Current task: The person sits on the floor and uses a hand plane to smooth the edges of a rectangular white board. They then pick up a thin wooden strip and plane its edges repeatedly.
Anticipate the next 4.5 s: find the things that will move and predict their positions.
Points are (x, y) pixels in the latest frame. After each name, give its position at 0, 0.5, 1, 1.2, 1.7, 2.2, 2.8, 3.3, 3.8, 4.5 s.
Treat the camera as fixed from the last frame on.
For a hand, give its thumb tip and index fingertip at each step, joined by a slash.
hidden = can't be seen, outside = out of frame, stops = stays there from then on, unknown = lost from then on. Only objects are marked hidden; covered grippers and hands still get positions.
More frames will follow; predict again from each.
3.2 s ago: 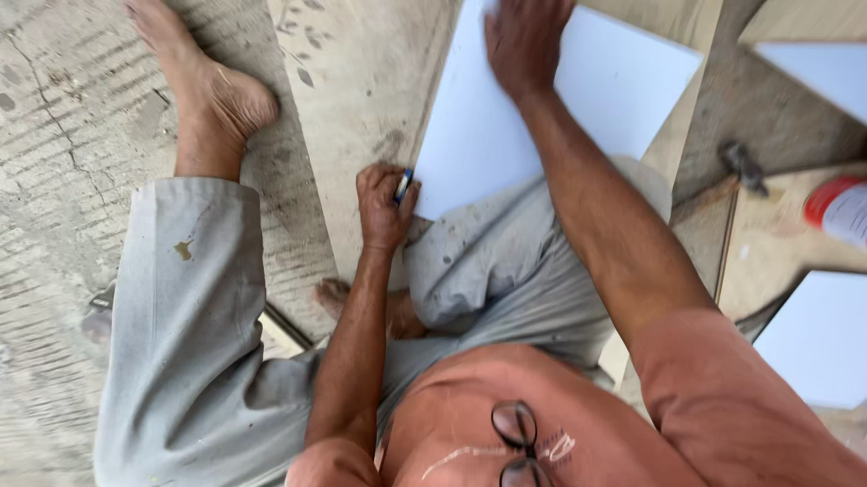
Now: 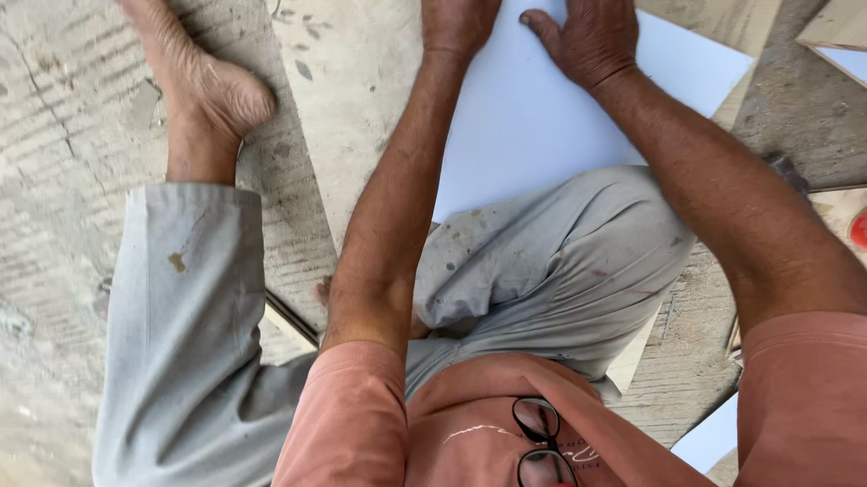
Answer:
small blue hand plane: hidden hidden (402, 183) (355, 145) (416, 167) (414, 208) (441, 111) outside (470, 25) (476, 0)

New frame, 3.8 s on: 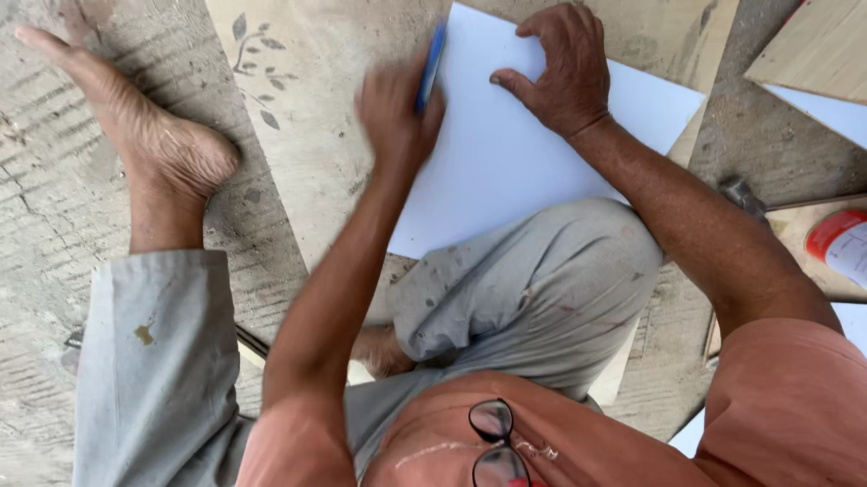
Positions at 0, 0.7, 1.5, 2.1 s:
small blue hand plane: (431, 65) (434, 41) (433, 9) (435, 16)
left hand: (437, 85)/(427, 53) (440, 62)/(430, 34) (450, 3)/outside (450, 12)/outside

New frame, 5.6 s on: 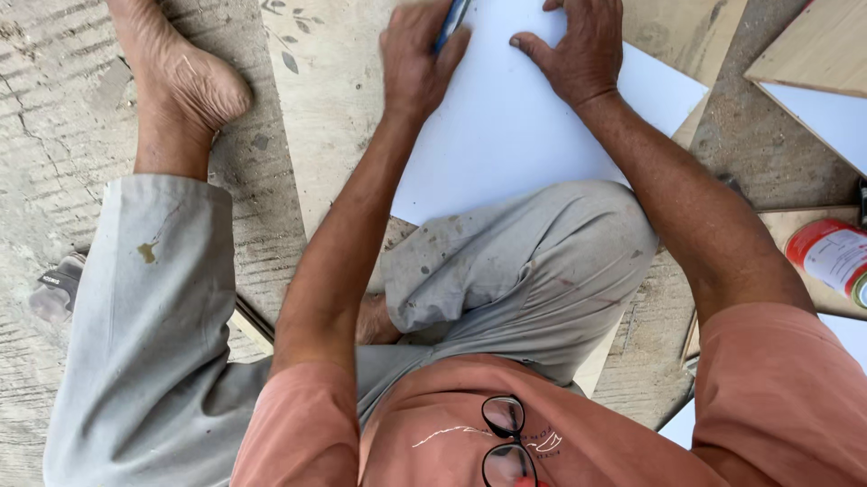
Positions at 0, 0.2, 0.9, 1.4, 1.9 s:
small blue hand plane: (451, 22) (388, 192) (382, 218) outside (373, 99)
left hand: (467, 36)/(455, 9) (403, 192)/(394, 163) (394, 219)/(385, 195) (450, 3)/outside (386, 123)/(361, 78)
right hand: (517, 47)/(554, 15) (518, 47)/(553, 16) (528, 54)/(557, 17) (513, 30)/outside (469, 27)/(459, 30)

